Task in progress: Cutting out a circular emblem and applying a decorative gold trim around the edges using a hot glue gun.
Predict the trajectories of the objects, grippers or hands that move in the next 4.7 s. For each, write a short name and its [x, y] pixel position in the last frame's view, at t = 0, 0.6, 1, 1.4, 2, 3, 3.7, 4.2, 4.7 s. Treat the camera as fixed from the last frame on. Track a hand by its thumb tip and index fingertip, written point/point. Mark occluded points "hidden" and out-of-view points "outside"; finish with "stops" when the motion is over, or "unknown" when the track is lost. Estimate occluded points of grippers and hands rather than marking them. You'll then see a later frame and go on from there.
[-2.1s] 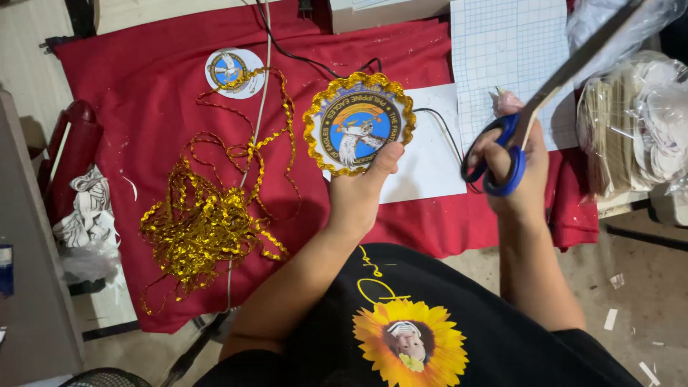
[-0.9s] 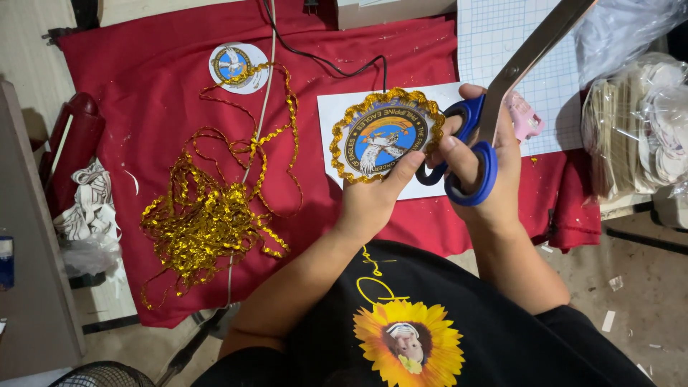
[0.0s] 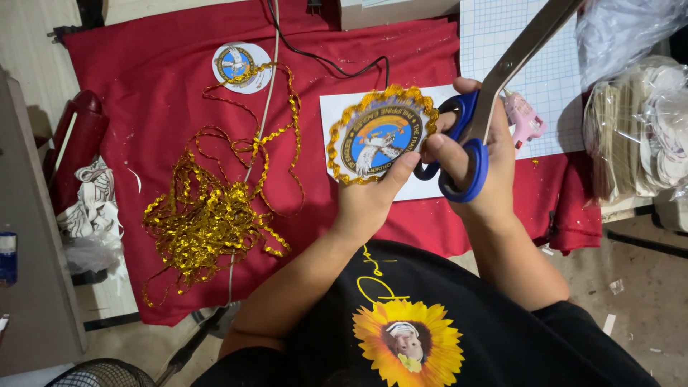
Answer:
large round emblem with gold edging: [382, 135] [346, 91] [345, 99] [344, 101] [350, 101] [411, 213] [379, 158] stops
blue-handled scissors: [485, 103] [414, 158] [408, 151] [404, 153] [406, 154] [461, 113] [474, 113] [486, 116] [442, 174]
left hand: [411, 159]/[407, 138] [384, 118]/[382, 105] [383, 123]/[387, 122] [381, 122]/[379, 119] [386, 126]/[387, 138] [392, 177]/[404, 165] [363, 169]/[351, 140] [367, 174]/[357, 140] [359, 170]/[347, 135]
right hand: [431, 141]/[460, 86] [407, 245]/[394, 144] [408, 238]/[385, 151] [395, 234]/[383, 151] [400, 239]/[384, 150] [492, 164]/[430, 118] [430, 153]/[447, 98] [428, 154]/[459, 98] [462, 260]/[410, 175]

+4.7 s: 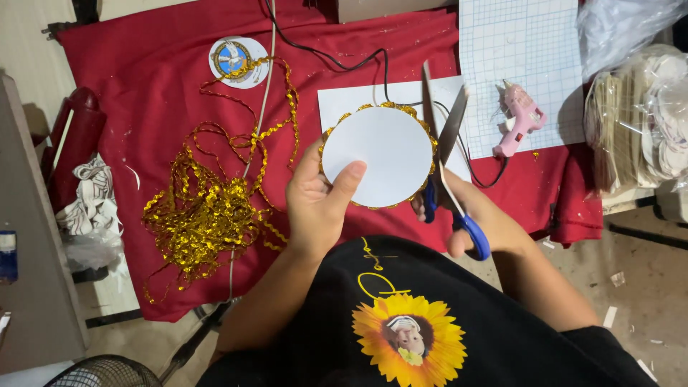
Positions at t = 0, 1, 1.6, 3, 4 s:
large round emblem with gold edging: [377, 156] [392, 162] [378, 144] [371, 135] [375, 116]
blue-handled scissors: [443, 170] [485, 107] [471, 113] [437, 153] [500, 143]
left hand: [357, 167]/[346, 131] [324, 174]/[313, 166] [383, 162]/[381, 146] [378, 157]/[381, 147] [371, 147]/[362, 123]
right hand: [463, 257]/[411, 171] [447, 152]/[449, 105] [438, 150]/[444, 101] [412, 214]/[417, 176] [414, 101]/[417, 107]

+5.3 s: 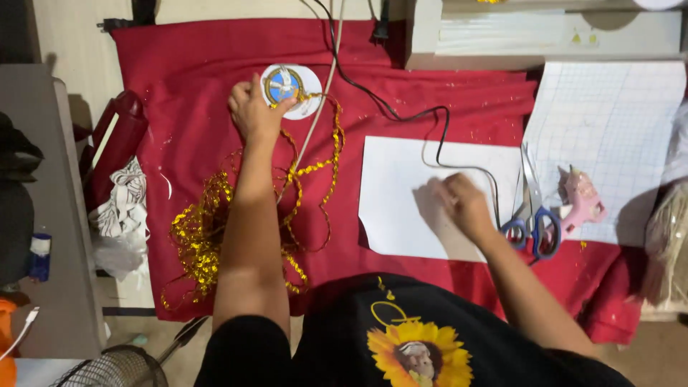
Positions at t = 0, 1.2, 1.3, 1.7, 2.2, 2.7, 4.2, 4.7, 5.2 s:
small round eagle emblem: [282, 86] [429, 213] [431, 212] [424, 222] [431, 247] [431, 247] [426, 224] [422, 224] [416, 226]
tangled gold rickrack trim: [210, 231] [273, 276] [277, 278] [282, 284] [243, 270] [237, 272] [236, 253] [233, 250] [233, 246]
left hand: [289, 97]/[250, 71] [334, 173]/[333, 168] [343, 175]/[346, 167] [386, 187]/[387, 182] [366, 207]/[364, 205] [354, 222]/[355, 217] [418, 219]/[419, 214] [415, 223]/[416, 210] [408, 224]/[413, 215]
right hand: [440, 190]/[444, 186] [447, 202]/[446, 200] [450, 204]/[454, 204] [430, 216]/[442, 204] [396, 149]/[394, 149] [353, 213]/[346, 171] [427, 197]/[426, 193] [433, 241]/[432, 228] [438, 224]/[446, 201]

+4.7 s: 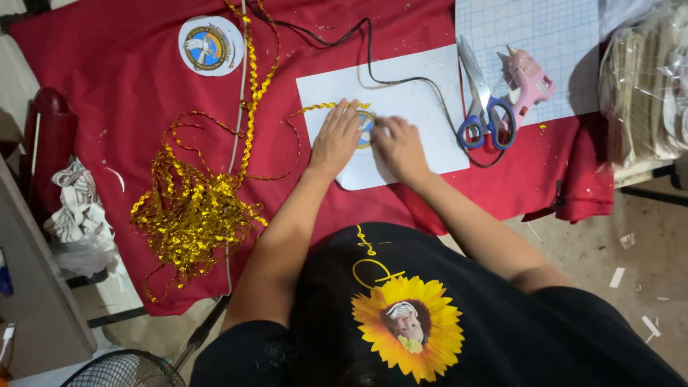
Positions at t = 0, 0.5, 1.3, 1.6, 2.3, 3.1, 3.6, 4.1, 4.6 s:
pink hot glue gun: [530, 81] [530, 81] [554, 58] [557, 58] [403, 107] [381, 106] [378, 106] stops
small round eagle emblem: [363, 129] [358, 132] [360, 131] [359, 133] [350, 131] [344, 129] [344, 130] [344, 130] [350, 136]
left hand: [362, 133]/[358, 119] [354, 136]/[356, 125] [354, 135]/[361, 123] [351, 137]/[359, 126] [353, 145]/[352, 124] [349, 143]/[351, 130] [350, 144]/[351, 130] [350, 144]/[351, 130] [348, 147]/[355, 137]
right hand: [381, 145]/[376, 131] [382, 126]/[382, 99] [536, 86]/[555, 85] [561, 90]/[577, 70] [421, 115]/[409, 126] [402, 112]/[406, 117] [399, 112]/[402, 117] stops

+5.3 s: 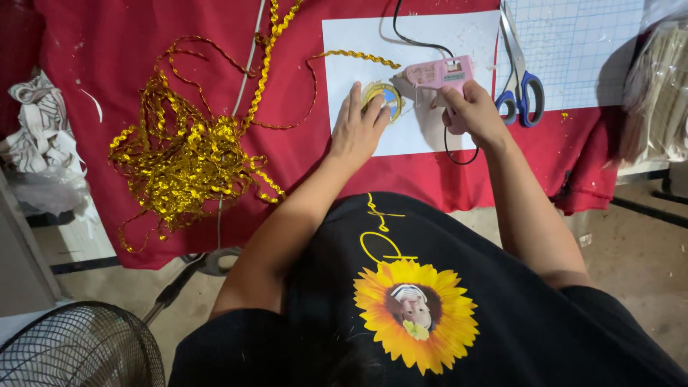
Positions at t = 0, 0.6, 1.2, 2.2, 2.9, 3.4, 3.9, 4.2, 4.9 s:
pink hot glue gun: [443, 77] [439, 78] [438, 78] [431, 76] [422, 75] [435, 75] [444, 79] [442, 80] [523, 66]
right hand: [446, 87]/[445, 94] [440, 86]/[439, 90] [439, 85]/[437, 90] [433, 83]/[432, 88] [424, 85]/[420, 90] [436, 84]/[434, 91] [442, 86]/[441, 92] [440, 90]/[443, 97] [505, 79]/[501, 82]

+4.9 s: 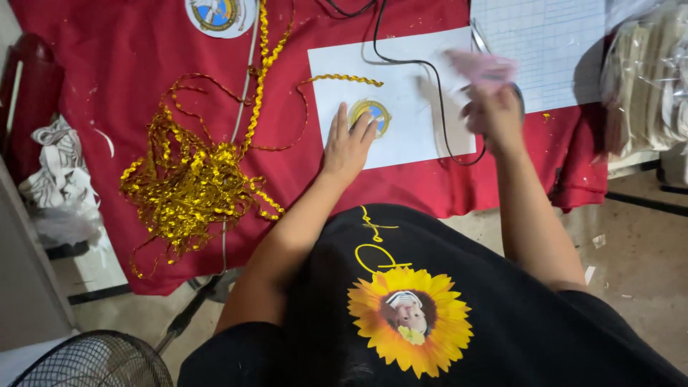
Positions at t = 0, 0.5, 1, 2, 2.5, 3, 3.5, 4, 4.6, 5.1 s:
pink hot glue gun: [484, 73] [556, 69] [551, 78] stops
small round eagle emblem: [371, 118] [382, 120] [378, 129] stops
tangled gold rickrack trim: [190, 185] [190, 185] [194, 195] stops
left hand: [367, 136]/[374, 122] [369, 136]/[371, 123] [370, 148]/[367, 135] [368, 140]/[368, 133] [360, 102]/[358, 95] [362, 91]/[356, 89] [371, 103]/[362, 108] stops
right hand: [479, 86]/[477, 89] [565, 84]/[571, 85] [381, 88]/[387, 85] [395, 91]/[401, 84] [393, 95]/[393, 91] [394, 90]/[394, 87] [393, 104]/[393, 99] [395, 104]/[394, 100] [393, 107]/[390, 103] [390, 110]/[388, 105]

